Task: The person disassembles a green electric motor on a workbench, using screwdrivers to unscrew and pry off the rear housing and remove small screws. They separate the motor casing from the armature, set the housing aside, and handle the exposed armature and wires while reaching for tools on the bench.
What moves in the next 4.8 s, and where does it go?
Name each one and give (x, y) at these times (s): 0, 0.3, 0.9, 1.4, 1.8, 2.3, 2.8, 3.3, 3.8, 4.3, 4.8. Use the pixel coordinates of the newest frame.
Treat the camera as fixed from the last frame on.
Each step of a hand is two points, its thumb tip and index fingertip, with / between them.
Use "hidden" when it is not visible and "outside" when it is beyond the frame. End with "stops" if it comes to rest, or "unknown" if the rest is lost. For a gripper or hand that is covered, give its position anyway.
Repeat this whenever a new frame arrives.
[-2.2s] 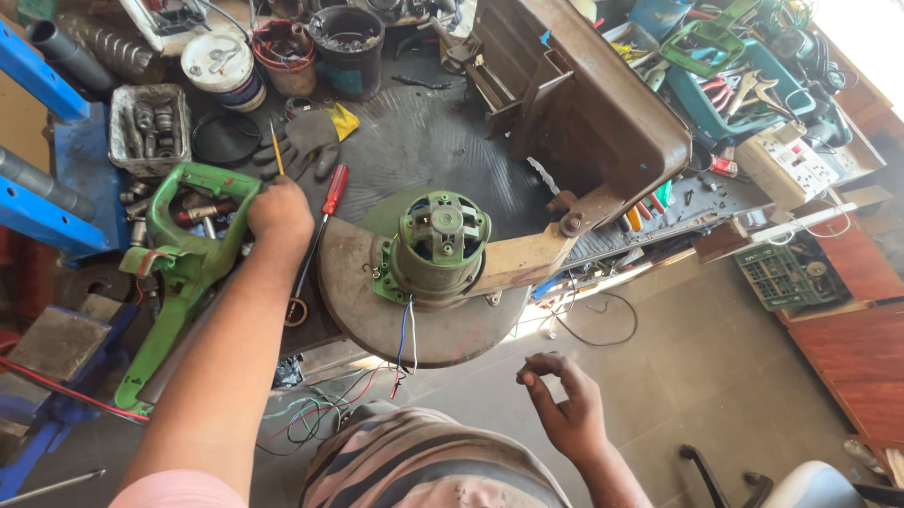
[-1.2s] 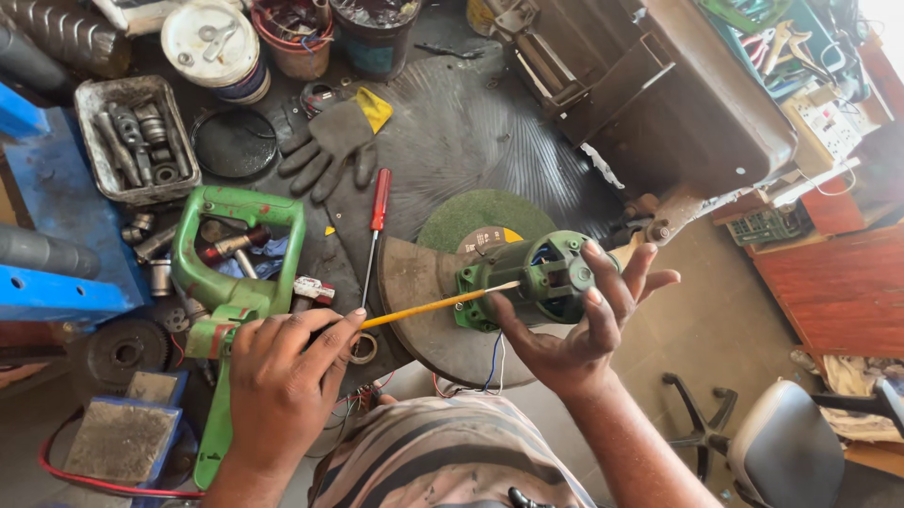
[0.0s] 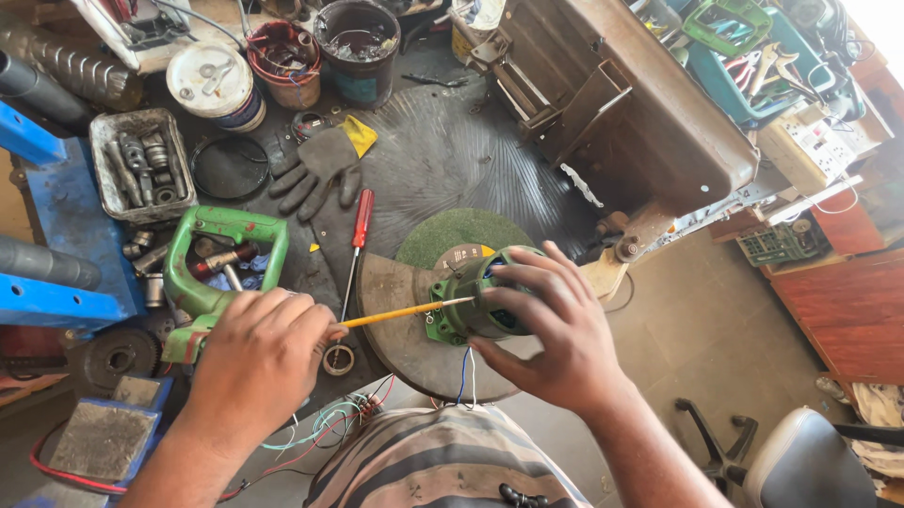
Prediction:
yellow-shaft screwdriver with green handle: (357, 322) (365, 321) (376, 303) (327, 298) (438, 307) (348, 320) (285, 446) (335, 382) (382, 409) (399, 407) (402, 387)
carbon brush with spring: hidden hidden hidden hidden (474, 301) (431, 318) (415, 391) (445, 157) (435, 163) (410, 131) (379, 101)
small black brush cap: hidden hidden hidden hidden (593, 342) (491, 405) hidden hidden hidden hidden hidden
left hand: (337, 335)/(322, 333) (356, 334)/(347, 317) (364, 320)/(351, 309) (349, 300)/(345, 272) (473, 316)/(467, 287) (422, 334)/(420, 322) (360, 408)/(343, 359) (345, 399)/(330, 353) (403, 421)/(380, 389) (424, 414)/(395, 387) (429, 406)/(406, 380)
right hand: (481, 339)/(492, 294) (467, 313)/(469, 295) (467, 319)/(465, 287) (463, 318)/(459, 294) (571, 357)/(592, 321) (504, 411)/(481, 391) (427, 400)/(427, 380) (443, 163)/(449, 151) (431, 153)/(440, 161) (412, 128)/(406, 129) (403, 114)/(384, 91)

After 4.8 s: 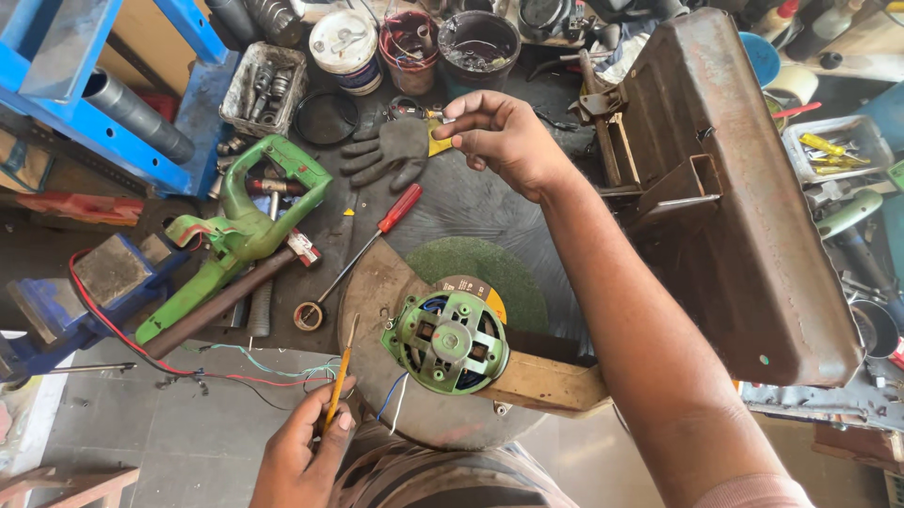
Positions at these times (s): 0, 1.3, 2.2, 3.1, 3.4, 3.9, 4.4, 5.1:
yellow-shaft screwdriver with green handle: (338, 387) (328, 388) (335, 383) (271, 403) (478, 478) (616, 454) (635, 438) (656, 445)
carbon brush with spring: (442, 121) (439, 152) (473, 115) (502, 171) stops
left hand: (347, 419)/(348, 384) (333, 412)/(338, 382) (342, 404)/(348, 376) (298, 444)/(286, 396) (500, 503)/(490, 477) (552, 412)/(570, 406) (562, 398)/(576, 405) (576, 398)/(591, 394)
right hand: (455, 140)/(448, 113) (444, 160)/(448, 144) (465, 125)/(474, 119) unknown

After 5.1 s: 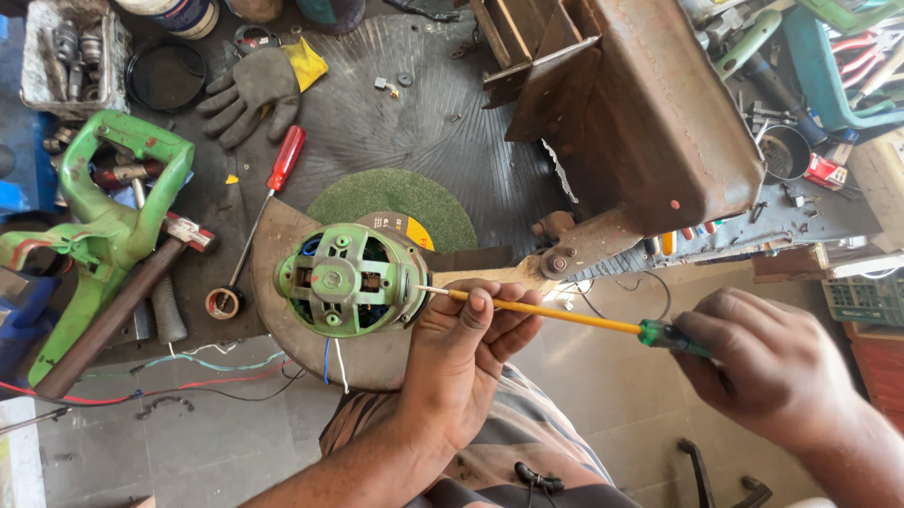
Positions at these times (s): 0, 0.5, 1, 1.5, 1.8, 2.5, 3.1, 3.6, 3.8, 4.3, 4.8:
yellow-shaft screwdriver with green handle: (572, 317) (567, 312) (557, 312) (558, 310) (542, 295) (587, 304) (456, 290) (569, 115) (525, 79) (506, 298) (600, 447)
carbon brush with spring: hidden hidden hidden hidden hidden hidden hidden (405, 145) (408, 56) (376, 92) (363, 114)
left hand: (480, 297)/(497, 288) (455, 363)/(460, 325) (409, 298)/(401, 294) (417, 297)/(412, 289) (428, 313)/(417, 287) (434, 293)/(430, 285) (261, 152)/(282, 139) (434, 189)/(429, 156) (428, 109)/(421, 86) (376, 112)/(366, 94) (324, 105)/(322, 70)
right hand: (668, 352)/(678, 319) (607, 340)/(617, 319) (571, 330)/(579, 320) (580, 330)/(580, 319) (561, 325)/(548, 284) (536, 333)/(544, 308) (434, 310)/(434, 289) (451, 165)/(467, 160) (418, 85)/(424, 94) (510, 223)/(535, 200) (532, 503)/(556, 470)

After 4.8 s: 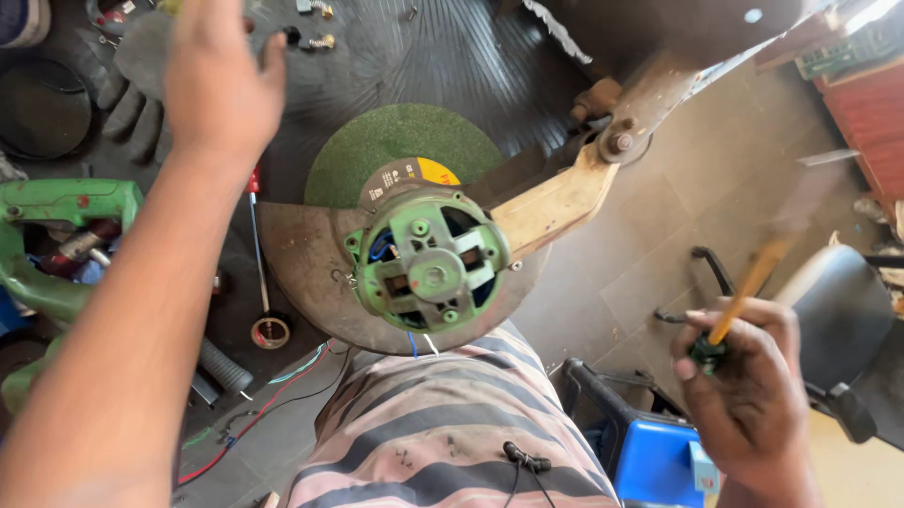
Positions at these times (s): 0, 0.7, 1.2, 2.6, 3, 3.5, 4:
yellow-shaft screwdriver with green handle: (744, 292) (686, 319) (635, 354) (590, 348) stops
left hand: (271, 46)/outside (593, 370)/(614, 320) (574, 346)/(558, 305) (553, 338)/(531, 296) stops
right hand: (692, 366)/(708, 330) (806, 368)/(840, 347) (769, 418)/(783, 391) (670, 403)/(698, 379) (666, 401)/(694, 381) (671, 406)/(696, 385) (665, 396)/(709, 373)

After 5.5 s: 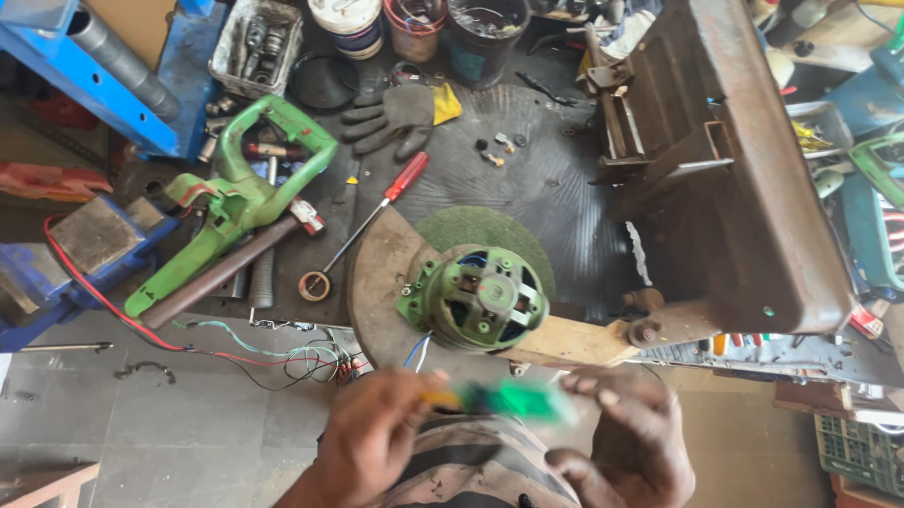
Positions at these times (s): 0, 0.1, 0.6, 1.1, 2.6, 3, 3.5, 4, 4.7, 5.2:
yellow-shaft screwdriver with green handle: (459, 399) (378, 325) (339, 217) (345, 231) (331, 210) stops
red-handled screwdriver: (376, 212) (376, 212) (376, 212) (376, 212) (256, 303) (600, 472) (611, 412) (611, 366) (655, 414) hidden
left hand: (413, 398)/(433, 370) (380, 348)/(376, 325) (329, 287)/(326, 252) (333, 296)/(333, 267) (373, 331)/(372, 325) (495, 404)/(512, 393) (509, 397)/(508, 386) (518, 373)/(530, 350) (659, 468)/(824, 409) (713, 441)/(765, 375)
right hand: (552, 458)/(605, 396) (541, 419)/(615, 353) (481, 370)/(587, 323) (473, 398)/(503, 379) (531, 424)/(563, 414) outside/(669, 431) outside/(619, 459) (717, 436)/(637, 372) (599, 342)/(611, 275) (532, 446)/(526, 351)

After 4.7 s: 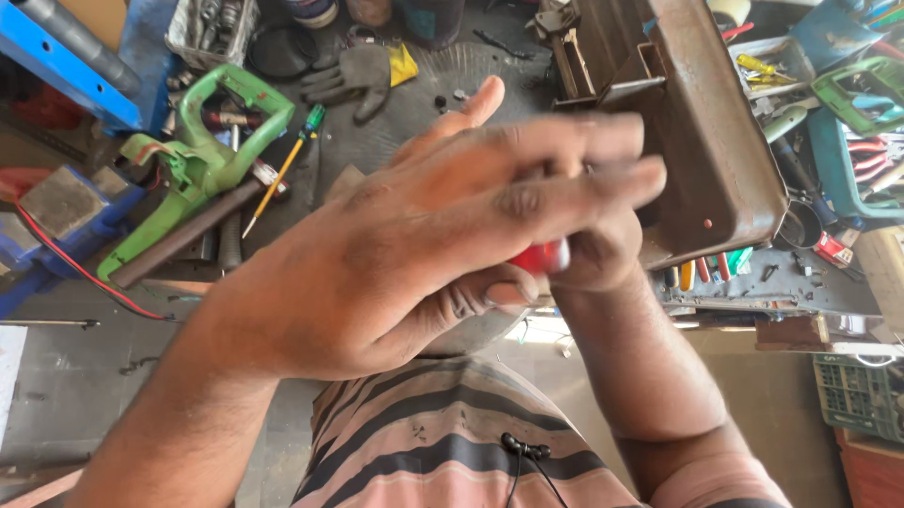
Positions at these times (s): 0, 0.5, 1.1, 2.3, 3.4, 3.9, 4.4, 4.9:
red-handled screwdriver: (531, 258) hidden hidden (489, 263) (496, 274) (508, 271) (505, 291) (522, 303)
left hand: (523, 293)/(623, 181) (580, 272)/(605, 188) (564, 429)/(563, 304) (484, 284)/(474, 249) (493, 276)/(483, 252) (491, 287)/(491, 257) (489, 299)/(510, 262) (514, 294)/(514, 267)
right hand: (491, 212)/(500, 147) (450, 330)/(443, 245) (457, 292)/(460, 239) (467, 285)/(470, 265) (470, 290)/(479, 269) (475, 291)/(490, 266) (477, 300)/(483, 282) (471, 307)/(486, 294)

